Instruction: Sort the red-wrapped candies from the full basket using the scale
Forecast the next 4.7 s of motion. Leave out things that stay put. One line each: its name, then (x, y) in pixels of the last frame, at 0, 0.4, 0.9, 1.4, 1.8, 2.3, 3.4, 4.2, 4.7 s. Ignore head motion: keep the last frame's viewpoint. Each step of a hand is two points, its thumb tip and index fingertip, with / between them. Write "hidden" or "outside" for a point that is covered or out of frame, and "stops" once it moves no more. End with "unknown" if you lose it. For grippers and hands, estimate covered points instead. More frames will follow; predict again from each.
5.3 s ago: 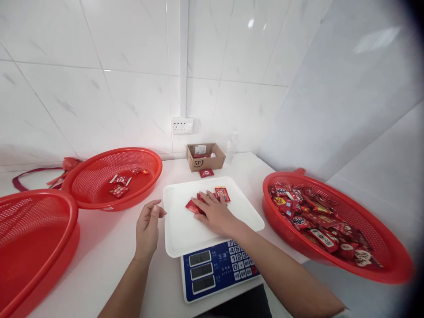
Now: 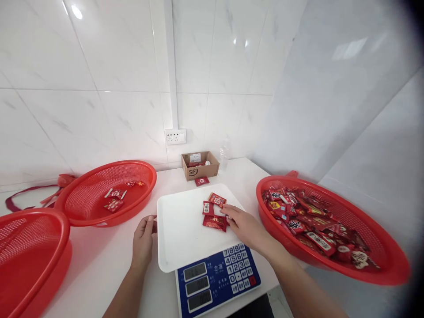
pink candy packet: hidden hidden hidden hidden hidden hidden (278, 197) (190, 234) (167, 248)
left hand: (153, 217)/(158, 218) (155, 217)/(158, 218) (155, 217)/(158, 218) (154, 217)/(157, 218) (156, 217)/(158, 218) (158, 218)/(160, 218) (146, 216)/(150, 217) (191, 229)/(184, 218) (167, 244)/(162, 238)
right hand: (231, 219)/(217, 211) (232, 217)/(223, 212) (204, 221)/(204, 204) (255, 205)/(250, 192) (298, 237)/(276, 224) (284, 227)/(270, 220) (284, 211)/(273, 208) (204, 243)/(198, 237) (226, 256)/(217, 251)

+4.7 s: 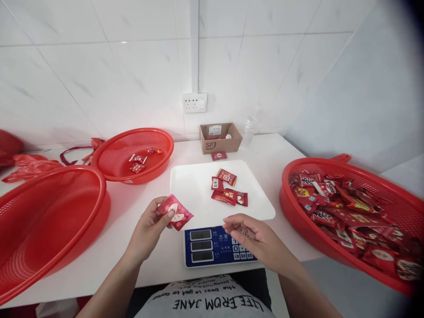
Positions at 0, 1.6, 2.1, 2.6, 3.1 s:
pink candy packet: (175, 212) (192, 202) (202, 199) (193, 188) (193, 188)
left hand: (174, 209)/(172, 203) (193, 206)/(196, 195) (208, 205)/(212, 191) (222, 220)/(227, 200) (243, 206)/(241, 187)

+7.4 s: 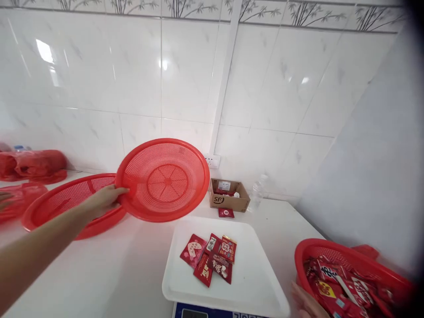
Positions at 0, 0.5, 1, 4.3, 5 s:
red candy packet with orange edges: (227, 249) (227, 249) (227, 249) (227, 249) (231, 239)
pink candy packet: (193, 251) (193, 251) (193, 251) (173, 203) (174, 204)
smaller round red plastic basket: (164, 180) (163, 194) (160, 193) stops
left hand: (131, 190)/(128, 192) (147, 209)/(149, 207) (190, 247)/(189, 223) (176, 197)/(174, 191) (165, 235)/(166, 230)

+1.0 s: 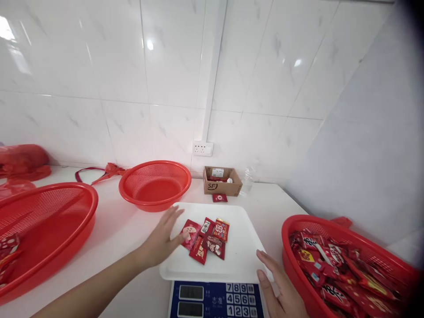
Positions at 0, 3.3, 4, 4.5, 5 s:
red candy packet with orange edges: (221, 231) (221, 231) (224, 221) (206, 217) (160, 192)
pink candy packet: (189, 234) (167, 193) stops
left hand: (185, 232)/(183, 210) (169, 186)/(166, 181) (160, 223)/(161, 219) stops
right hand: (260, 272)/(257, 255) (246, 274)/(243, 257) (228, 232)/(218, 229) (198, 211)/(195, 201) (228, 225)/(226, 203)

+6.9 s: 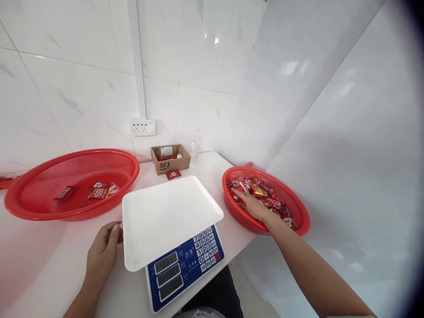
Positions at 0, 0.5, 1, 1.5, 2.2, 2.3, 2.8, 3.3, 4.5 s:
shiny red and gold candy packet: hidden hidden (184, 202) (183, 206) (180, 206) (180, 205) (174, 227) (179, 238) (182, 241)
small bright red candy packet: hidden hidden (205, 205) (198, 198) (202, 196) stops
left hand: (120, 225)/(122, 224) (120, 225)/(123, 226) (116, 225)/(120, 227) (114, 225)/(118, 226) (115, 226)/(119, 228) (113, 225)/(117, 227) (144, 238)/(147, 236) (165, 230)/(164, 250) (171, 226)/(169, 235)
right hand: (240, 202)/(234, 189) (244, 194)/(240, 182) (203, 202)/(197, 185) (199, 195)/(194, 182) (182, 210)/(181, 196) (182, 213)/(180, 195) (174, 234)/(171, 214) (186, 237)/(184, 245) (191, 240)/(193, 251)

